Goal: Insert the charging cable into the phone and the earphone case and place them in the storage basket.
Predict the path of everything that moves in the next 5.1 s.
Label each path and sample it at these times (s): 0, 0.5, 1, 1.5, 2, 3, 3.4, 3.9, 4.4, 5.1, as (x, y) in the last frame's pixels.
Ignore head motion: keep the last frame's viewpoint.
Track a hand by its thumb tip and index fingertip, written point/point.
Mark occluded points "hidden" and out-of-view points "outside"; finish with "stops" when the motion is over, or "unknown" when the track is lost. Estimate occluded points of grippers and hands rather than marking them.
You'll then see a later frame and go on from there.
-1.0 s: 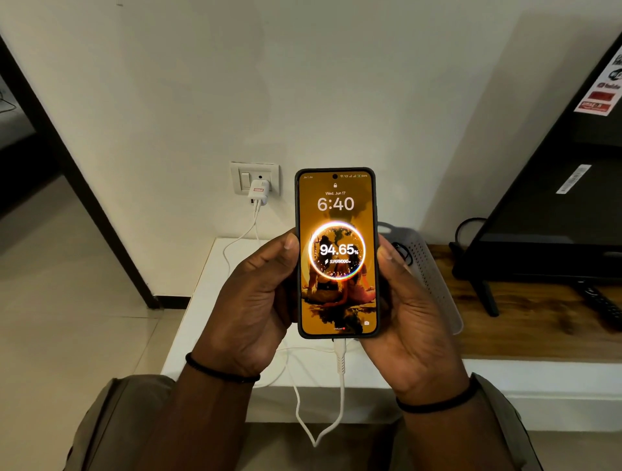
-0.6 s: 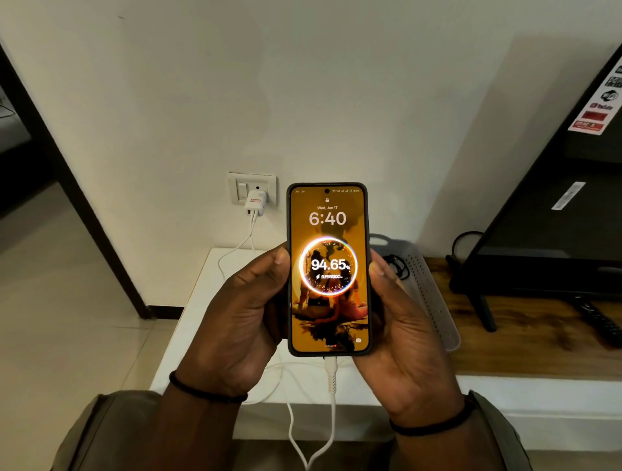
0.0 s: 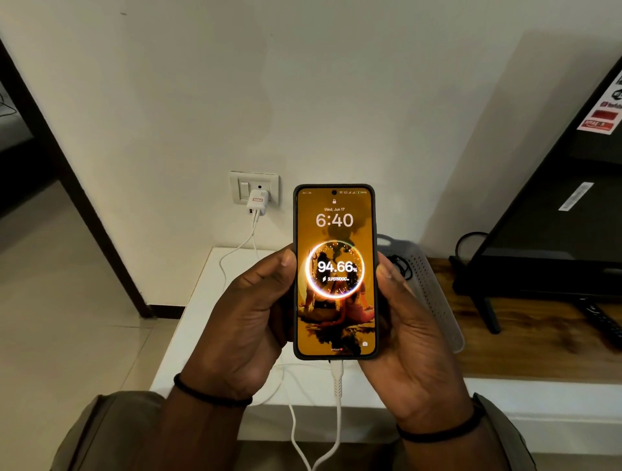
smartphone with orange screen: (335, 272) (335, 272) (336, 270) (334, 271) (336, 275) (338, 277) (337, 279) (337, 285) (359, 296) (394, 303)
white phone charging cable: (294, 421) (291, 428) (288, 430) (288, 434) (291, 435) (294, 430) (297, 424) (293, 418) (288, 393) (297, 383)
left hand: (290, 265)/(320, 251) (291, 265)/(318, 252) (291, 263)/(320, 251) (290, 262)/(318, 252) (291, 266)/(321, 256) (297, 271)/(323, 261) (299, 273)/(323, 262) (304, 275)/(324, 266) (323, 295)/(337, 288) (296, 298)/(295, 294)
right hand: (370, 276)/(350, 253) (370, 278)/(351, 253) (372, 277)/(353, 250) (371, 277)/(352, 252) (373, 280)/(351, 256) (373, 283)/(352, 260) (369, 285)/(351, 265) (372, 288)/(365, 273) (338, 315)/(372, 289) (376, 316)/(406, 302)

